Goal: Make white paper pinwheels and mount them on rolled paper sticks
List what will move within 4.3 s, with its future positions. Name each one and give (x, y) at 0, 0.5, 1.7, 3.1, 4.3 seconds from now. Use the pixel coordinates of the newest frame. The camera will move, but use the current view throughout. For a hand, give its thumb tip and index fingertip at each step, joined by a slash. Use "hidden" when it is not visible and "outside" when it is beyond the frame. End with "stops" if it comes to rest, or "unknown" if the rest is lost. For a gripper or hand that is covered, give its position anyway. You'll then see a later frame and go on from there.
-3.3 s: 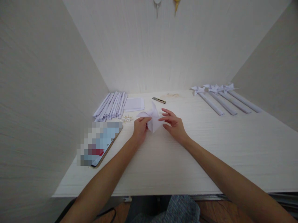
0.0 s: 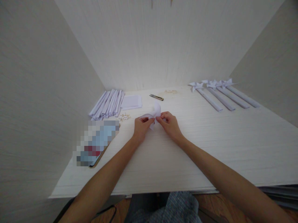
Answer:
white paper pinwheel head: (154, 115) (155, 115) hidden (152, 154) (150, 113)
small thin pin: hidden hidden hidden (122, 115) (158, 118)
right hand: (157, 118)/(159, 122) (166, 112)/(164, 115) (123, 119)/(125, 117) (124, 115)/(124, 114) (165, 116)/(164, 115)

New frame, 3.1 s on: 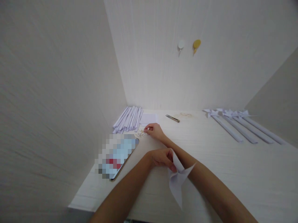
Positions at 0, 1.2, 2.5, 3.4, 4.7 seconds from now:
white paper pinwheel head: (178, 177) (172, 134) (176, 137) stops
small thin pin: (144, 131) (181, 140) stops
left hand: (176, 176)/(178, 169) (171, 137)/(168, 140) (176, 141)/(176, 143) (176, 143)/(177, 144) (177, 144)/(178, 144)
right hand: (145, 131)/(146, 130) (188, 139)/(186, 138) (183, 141)/(185, 146) stops

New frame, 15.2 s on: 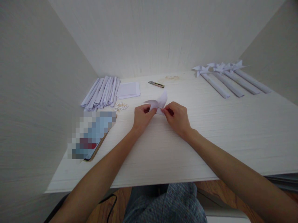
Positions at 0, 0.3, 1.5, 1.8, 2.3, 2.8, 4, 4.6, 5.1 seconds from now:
right hand: (162, 108)/(165, 114) (163, 108)/(165, 114) (165, 111)/(163, 115) (166, 110)/(165, 114) (164, 111)/(165, 115) (166, 111)/(163, 114) (166, 110)/(162, 113) (165, 111)/(158, 109) (165, 111)/(158, 110)

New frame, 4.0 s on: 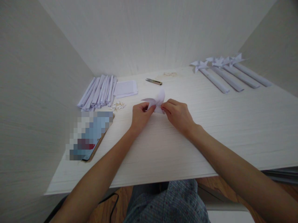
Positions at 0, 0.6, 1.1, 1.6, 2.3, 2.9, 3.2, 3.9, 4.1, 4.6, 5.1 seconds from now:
right hand: (164, 107)/(160, 111) (163, 108)/(156, 107) (162, 108)/(156, 108) (162, 108)/(156, 108) (164, 107)/(162, 112) (165, 108)/(161, 113) (165, 107)/(159, 110) (162, 107)/(161, 109) (161, 107)/(161, 110) stops

